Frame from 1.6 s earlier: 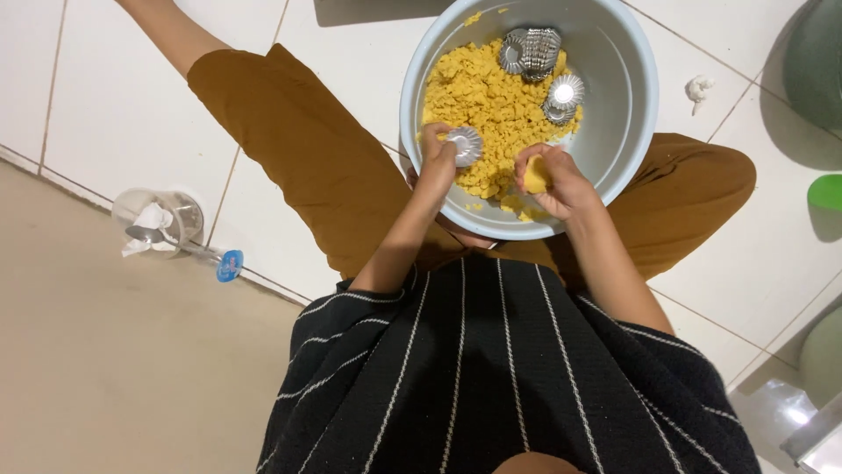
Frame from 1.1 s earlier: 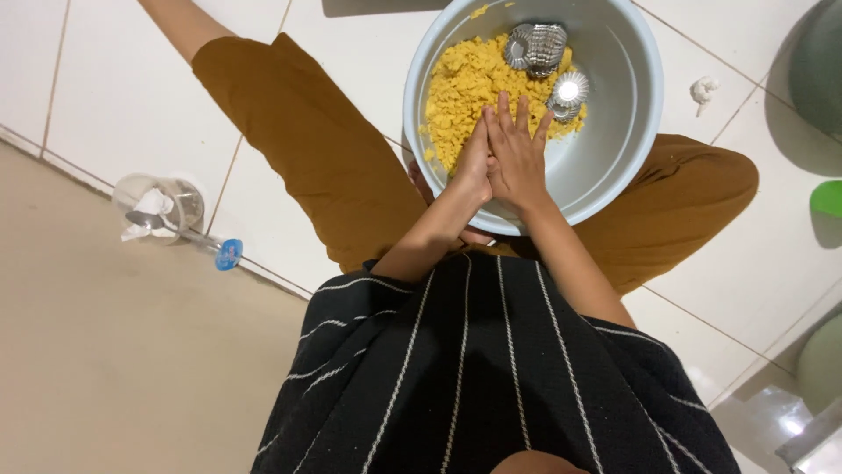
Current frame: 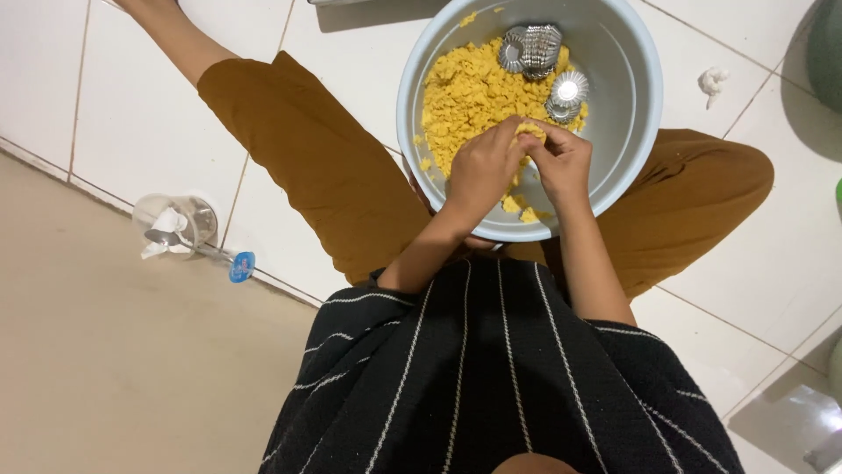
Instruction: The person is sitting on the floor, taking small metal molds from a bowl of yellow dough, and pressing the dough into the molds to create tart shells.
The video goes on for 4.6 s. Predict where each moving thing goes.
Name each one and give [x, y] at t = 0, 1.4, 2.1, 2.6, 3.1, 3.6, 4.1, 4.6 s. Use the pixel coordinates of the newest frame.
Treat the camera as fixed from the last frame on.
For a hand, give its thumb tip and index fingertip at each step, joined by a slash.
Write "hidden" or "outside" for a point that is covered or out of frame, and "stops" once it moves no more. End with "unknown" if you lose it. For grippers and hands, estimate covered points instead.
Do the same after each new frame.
fluted metal tart mold: [529, 137] [520, 147] stops
lump of yellow dough: [529, 132] [520, 143] stops
left hand: [531, 139]/[511, 116] [519, 141]/[503, 140] [518, 140]/[504, 137] [516, 143]/[506, 140] [519, 143]/[507, 137] [517, 144]/[507, 141] stops
right hand: [524, 140]/[529, 123] [519, 148]/[521, 142] [518, 149]/[522, 141] [521, 152]/[523, 144] [521, 154]/[524, 141] [519, 152]/[523, 140] [518, 152]/[520, 143] [519, 154]/[542, 109]

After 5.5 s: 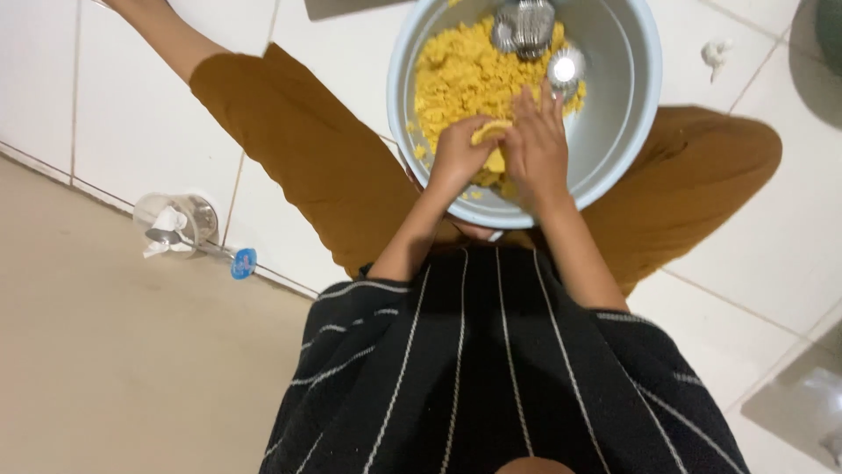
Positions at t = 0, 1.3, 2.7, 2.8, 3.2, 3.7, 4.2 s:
fluted metal tart mold: [492, 137] hidden [498, 132] [497, 133] [491, 137] [489, 132] [507, 118]
lump of yellow dough: [492, 134] hidden [498, 132] [497, 133] [491, 135] [489, 132] [507, 118]
left hand: [495, 138]/[498, 120] [496, 135]/[502, 110] [501, 135]/[505, 113] [502, 143]/[503, 116] [498, 126]/[500, 113] [459, 85]/[490, 84] [496, 83]/[517, 98]
right hand: [486, 147]/[489, 130] [489, 144]/[493, 102] [527, 118]/[519, 96] [506, 128]/[503, 100] [561, 117]/[541, 88] [531, 112]/[502, 77] [538, 91]/[518, 66]

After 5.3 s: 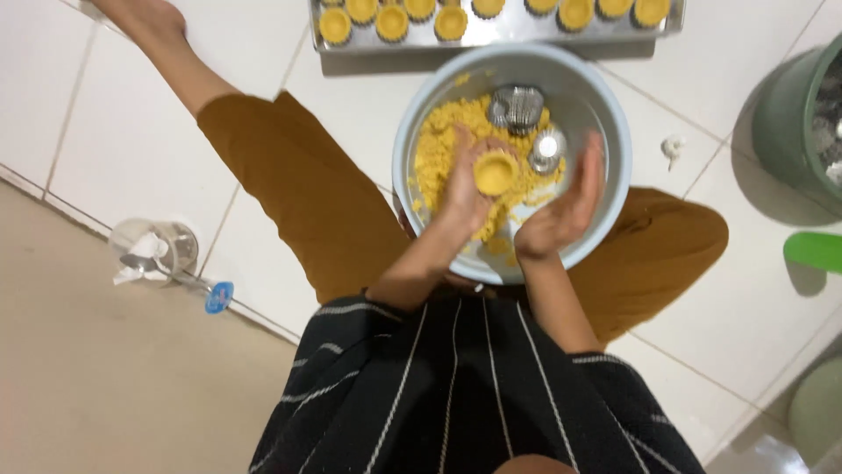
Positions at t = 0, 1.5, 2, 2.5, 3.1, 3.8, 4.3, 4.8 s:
fluted metal tart mold: [495, 172] [503, 180] [510, 118] hidden hidden hidden hidden hidden
fluted metal tart mold: [549, 147] [549, 147] [549, 147] [549, 147] [507, 162] [470, 174] [469, 167] [465, 160]
lump of yellow dough: [495, 172] [503, 180] [510, 118] hidden hidden hidden hidden hidden
left hand: [467, 132]/[513, 153] [462, 121]/[500, 149] [445, 71]/[501, 73] [550, 89]/[551, 90] [546, 163]/[553, 158] [468, 159]/[468, 149] [457, 145]/[474, 149] [452, 141]/[467, 146]
right hand: [539, 165]/[530, 131] [571, 162]/[516, 118] [481, 129]/[487, 72] outside [505, 236]/[523, 214] [501, 204]/[522, 160] [519, 213]/[521, 209] [510, 266]/[514, 262]

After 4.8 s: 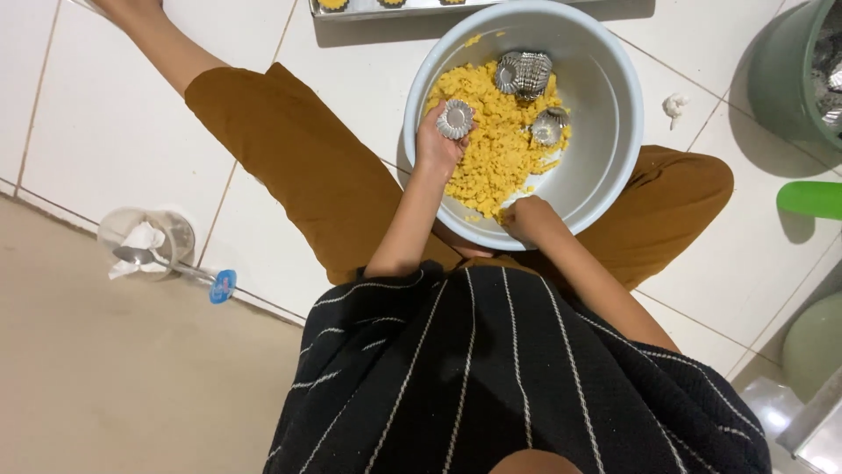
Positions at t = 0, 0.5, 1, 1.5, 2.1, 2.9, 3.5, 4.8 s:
fluted metal tart mold: [455, 120] [448, 125] [450, 121] [493, 170] [478, 164] [504, 162] [516, 167] [512, 173]
lump of yellow dough: hidden hidden [543, 198] [512, 182] [478, 163] [502, 159] [515, 165] [510, 170]
left hand: [439, 102]/[455, 107] [434, 106]/[451, 111] [418, 102]/[445, 107] [484, 146]/[495, 149] [439, 122]/[473, 148] [506, 161]/[493, 153] [512, 164]/[498, 160] [507, 166]/[491, 160]
right hand: [507, 229]/[510, 225] [520, 230]/[523, 222] [518, 216]/[524, 196] [500, 140]/[504, 169] [492, 170]/[499, 151] [505, 172]/[512, 155] [512, 172]/[515, 163] [504, 174]/[510, 166]

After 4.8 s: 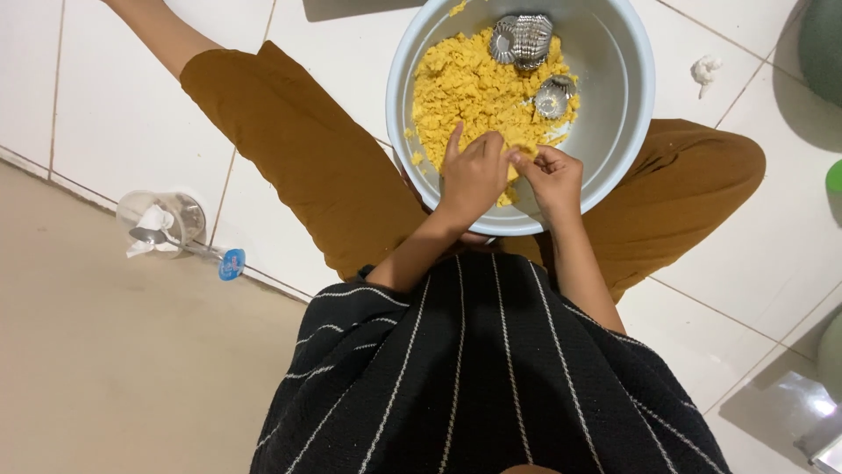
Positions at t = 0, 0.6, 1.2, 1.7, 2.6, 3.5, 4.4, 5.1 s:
fluted metal tart mold: [521, 159] [519, 161] [521, 162] [521, 162] [516, 156] [481, 156] [475, 153] [477, 159]
lump of yellow dough: [521, 155] [519, 157] [521, 158] [521, 159] [515, 152] [481, 156] [475, 153] [477, 159]
left hand: [517, 152]/[500, 145] [516, 151]/[495, 146] [518, 155]/[501, 145] [519, 155]/[500, 147] [508, 153]/[497, 150] [484, 151]/[485, 136] [481, 129]/[489, 137] [480, 138]/[492, 130]
right hand: [515, 159]/[522, 150] [515, 159]/[545, 118] [518, 161]/[545, 115] [517, 163]/[537, 121] [514, 160]/[531, 113] [486, 151]/[490, 116] [481, 168]/[479, 128] [485, 165]/[482, 132]

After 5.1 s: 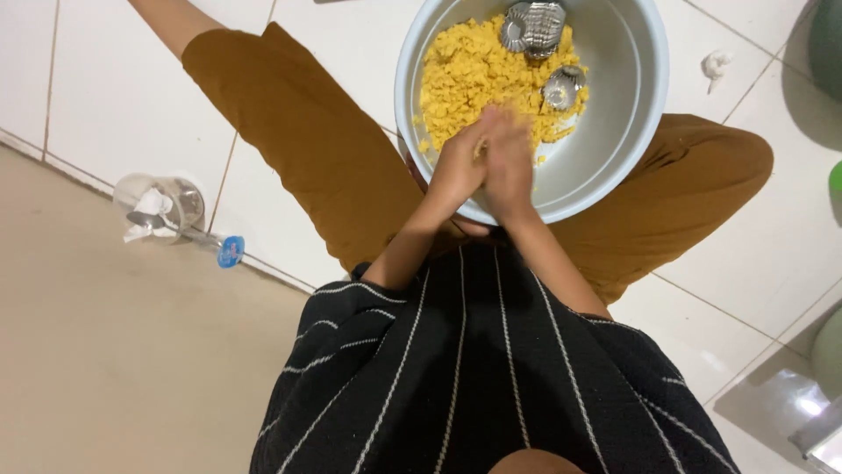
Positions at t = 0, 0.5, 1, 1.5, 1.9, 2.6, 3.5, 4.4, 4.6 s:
fluted metal tart mold: [480, 151] [488, 153] [488, 157] [487, 148] [489, 151] [498, 138] [510, 155] [518, 135] [517, 132]
lump of yellow dough: [480, 151] [488, 153] [488, 157] [487, 148] [489, 151] [498, 138] [510, 155] [518, 135] [517, 132]
left hand: [484, 130]/[496, 122] [493, 152]/[498, 132] [493, 157]/[497, 133] [493, 137]/[490, 118] [487, 99]/[515, 116] [483, 98]/[510, 110] [495, 107]/[520, 120] [503, 80]/[530, 104] [509, 83]/[523, 95]
right hand: [488, 158]/[486, 123] [502, 141]/[505, 102] [484, 148]/[488, 115] [517, 139]/[510, 104] [501, 138]/[474, 105] [519, 110]/[499, 95] [514, 124]/[534, 90] [506, 131]/[519, 100] [508, 124]/[520, 94]

